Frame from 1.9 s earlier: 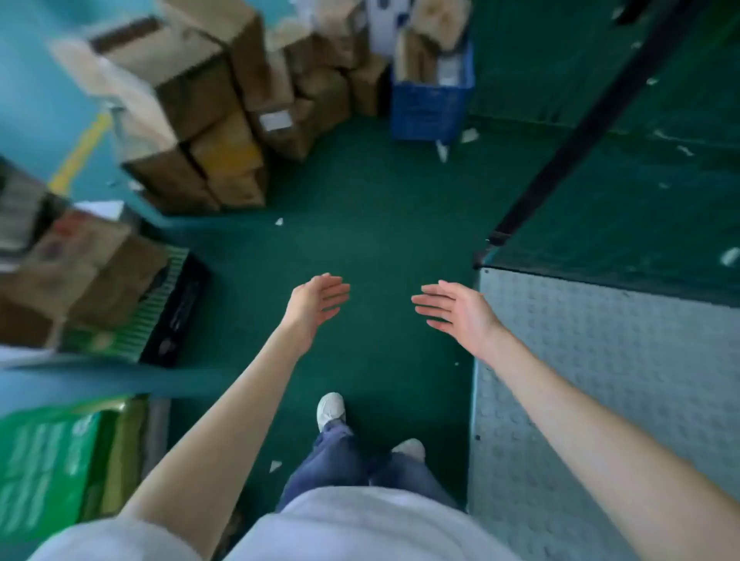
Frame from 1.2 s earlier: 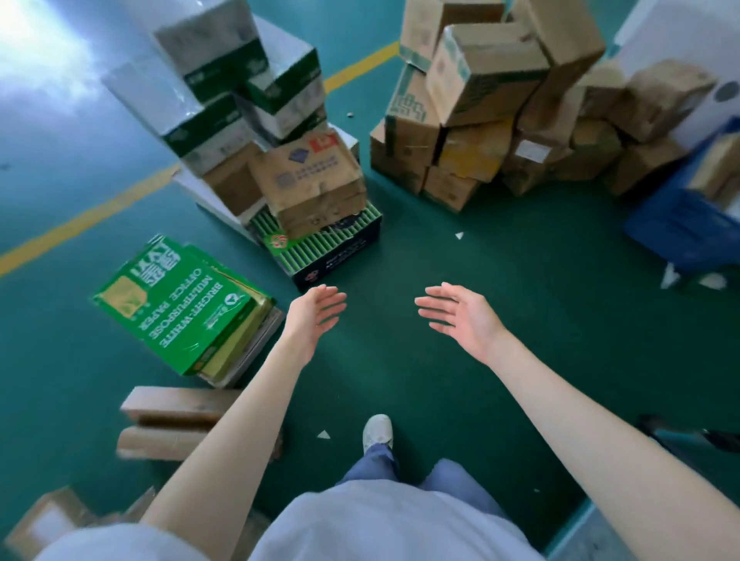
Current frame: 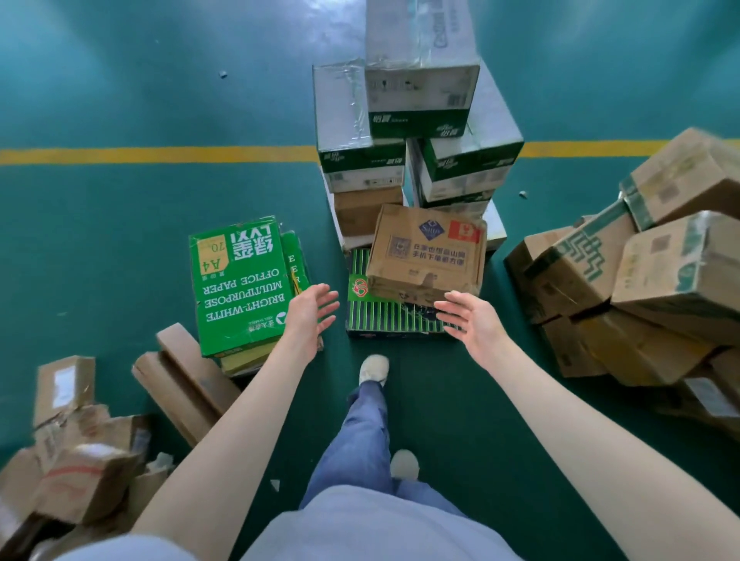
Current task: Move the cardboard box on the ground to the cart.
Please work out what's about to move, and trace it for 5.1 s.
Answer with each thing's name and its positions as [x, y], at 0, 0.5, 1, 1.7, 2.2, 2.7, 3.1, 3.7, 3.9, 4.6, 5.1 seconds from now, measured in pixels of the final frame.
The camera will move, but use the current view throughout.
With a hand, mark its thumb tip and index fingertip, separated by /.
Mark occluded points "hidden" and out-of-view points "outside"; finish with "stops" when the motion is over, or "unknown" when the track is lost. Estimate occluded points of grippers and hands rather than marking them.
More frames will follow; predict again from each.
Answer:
white C'estbon box with stained corner: [421, 65] [421, 65] [413, 60] [409, 106] [335, 176] [227, 386] outside outside outside outside outside
left hand: [321, 289]/[331, 288] [357, 161]/[361, 160] [398, 64]/[359, 56] [402, 108]/[373, 121] [351, 205]/[329, 212] [289, 460]/[274, 479] outside outside outside outside outside
right hand: [453, 295]/[442, 296] [459, 160]/[459, 164] [451, 57]/[475, 59] [470, 102]/[486, 114] [416, 159]/[415, 150] [298, 322]/[290, 312] outside outside outside outside outside

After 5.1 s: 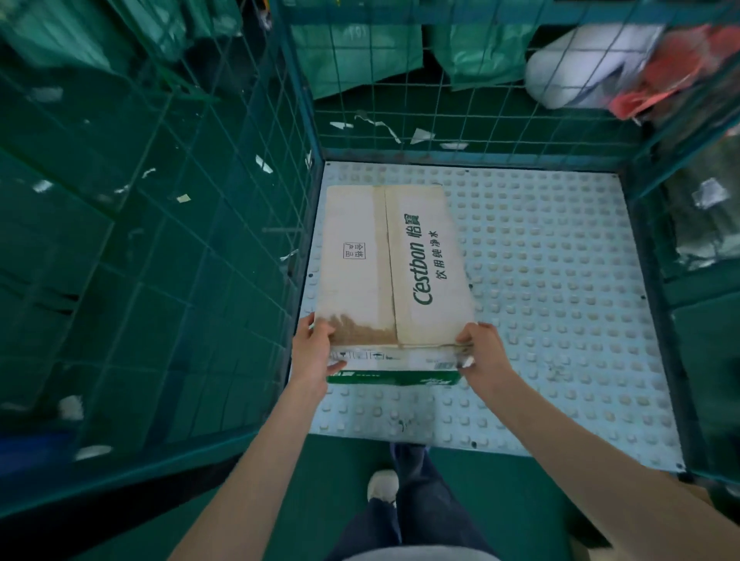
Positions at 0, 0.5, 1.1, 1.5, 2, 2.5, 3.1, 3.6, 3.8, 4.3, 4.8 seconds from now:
white C'estbon box with stained corner: [393, 278] [386, 217] [378, 240] [361, 193] [350, 182] [350, 182] [350, 182] [350, 182] [350, 182] hidden hidden
left hand: [327, 328]/[321, 314] [332, 246]/[325, 232] [336, 278]/[319, 268] [311, 245]/[299, 238] [310, 255]/[312, 255] [316, 223]/[324, 224] [324, 356]/[338, 351] outside outside outside outside
right hand: [459, 343]/[468, 333] [429, 264]/[432, 251] [396, 286]/[410, 283] [376, 242]/[379, 236] [369, 216]/[379, 211] [391, 210]/[384, 215] [427, 312]/[418, 322] outside outside outside outside

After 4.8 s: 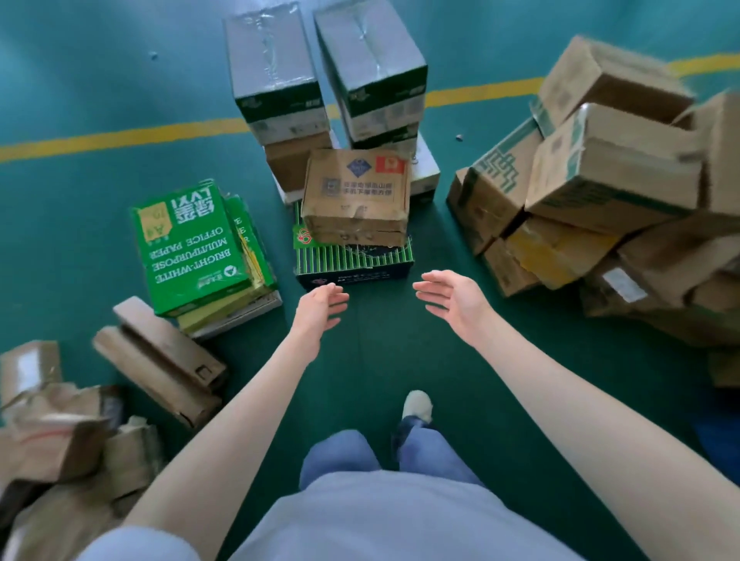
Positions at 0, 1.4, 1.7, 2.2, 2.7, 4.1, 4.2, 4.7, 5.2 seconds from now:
brown Sam's Club cardboard box: [356, 196] [356, 196] [360, 194] [353, 178] [288, 199] outside outside outside outside
left hand: [330, 287]/[344, 291] [325, 189]/[299, 182] [327, 207]/[300, 210] [322, 195]/[289, 207] [279, 247]/[245, 282] outside outside outside outside
right hand: [434, 276]/[419, 279] [393, 180]/[414, 179] [391, 202]/[404, 195] [395, 168]/[403, 160] [342, 165]/[340, 151] outside outside outside outside

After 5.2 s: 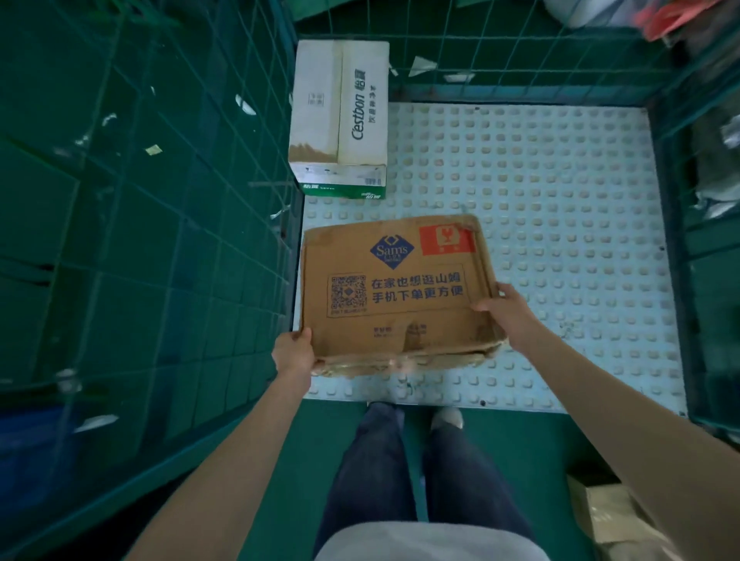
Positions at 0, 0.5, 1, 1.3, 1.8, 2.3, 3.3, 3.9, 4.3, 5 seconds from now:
brown Sam's Club cardboard box: [399, 293] [335, 263] [341, 257] [328, 239] [325, 233] stops
left hand: [305, 331]/[305, 336] [357, 329]/[363, 331] [341, 311]/[321, 316] [336, 292]/[324, 288] [350, 266]/[358, 269] [472, 286]/[475, 293] outside outside outside outside
right hand: [473, 303]/[491, 286] [411, 285]/[414, 281] [386, 296]/[388, 280] [371, 264]/[371, 255] [421, 261]/[418, 261] [553, 360]/[540, 359] outside outside outside outside

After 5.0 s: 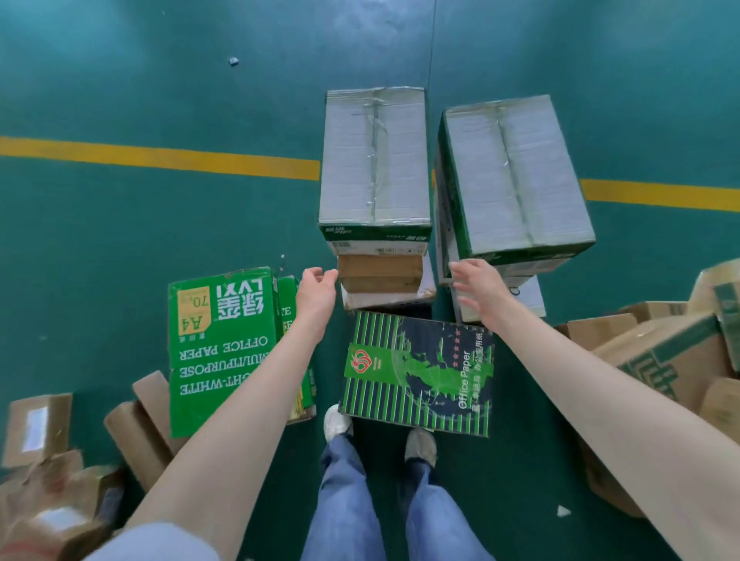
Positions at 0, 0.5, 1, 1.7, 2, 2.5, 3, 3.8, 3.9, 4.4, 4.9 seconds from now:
white and green box with plain taped top: [376, 168] [385, 167] [383, 210] [313, 373] [243, 508] outside outside outside outside outside outside
left hand: [332, 268]/[322, 269] [335, 221]/[314, 213] [322, 250]/[309, 250] [214, 429]/[201, 424] outside outside outside unknown
right hand: [450, 264]/[456, 263] [408, 221]/[431, 216] [409, 241]/[436, 243] [351, 361]/[363, 354] [223, 510]/[252, 471] outside outside unknown

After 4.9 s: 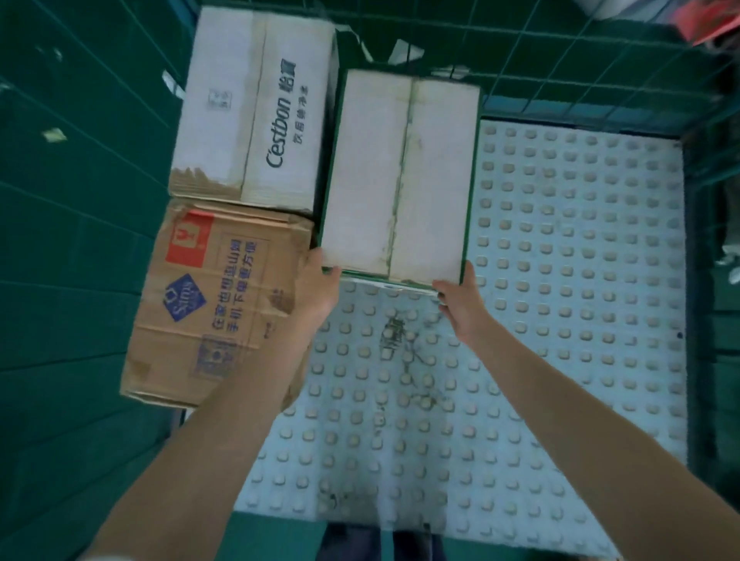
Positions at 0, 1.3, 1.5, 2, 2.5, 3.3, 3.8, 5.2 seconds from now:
white and green box with plain taped top: [400, 179] [392, 145] [392, 145] [392, 145] hidden hidden hidden hidden
left hand: [336, 264]/[320, 246] [237, 405]/[263, 408] [125, 536]/[166, 514] outside outside unknown
right hand: [436, 283]/[458, 260] [421, 386]/[413, 375] [328, 467]/[334, 449] outside outside unknown

